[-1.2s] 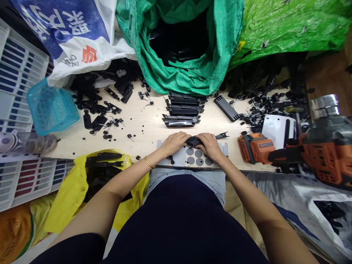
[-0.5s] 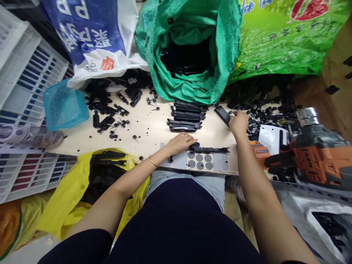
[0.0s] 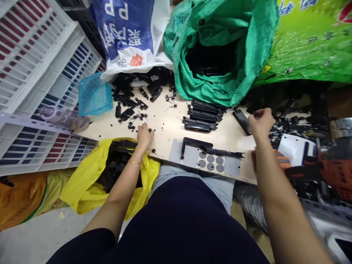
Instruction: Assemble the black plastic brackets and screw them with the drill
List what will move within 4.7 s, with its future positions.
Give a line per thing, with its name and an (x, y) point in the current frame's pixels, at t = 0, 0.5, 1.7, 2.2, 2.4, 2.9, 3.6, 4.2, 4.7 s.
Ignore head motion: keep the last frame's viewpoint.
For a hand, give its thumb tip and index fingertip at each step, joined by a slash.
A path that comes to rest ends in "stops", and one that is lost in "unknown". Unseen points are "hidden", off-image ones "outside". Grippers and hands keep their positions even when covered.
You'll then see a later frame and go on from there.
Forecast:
long black plastic bracket assembly: (205, 146) (205, 146) (207, 148) (205, 150) (204, 149) (203, 149) (206, 157) (203, 183) (214, 161)
small black plastic fitting: (257, 114) (218, 143) hidden hidden hidden hidden hidden hidden hidden
small black knob screw: (150, 131) (176, 132) hidden hidden hidden hidden hidden hidden hidden
left hand: (152, 132)/(150, 125) (180, 133)/(178, 129) (186, 152)/(183, 138) (185, 151)/(183, 137) (184, 149)/(182, 137) (183, 149)/(181, 136) (195, 154)/(210, 145) (206, 200)/(211, 174) (219, 170)/(219, 148)
right hand: (248, 119)/(252, 115) (217, 143)/(219, 141) (193, 146)/(186, 135) (195, 146)/(185, 135) (194, 147)/(184, 136) (195, 147)/(189, 135) (212, 164)/(212, 160) (206, 199)/(217, 202) (214, 140)/(211, 137)

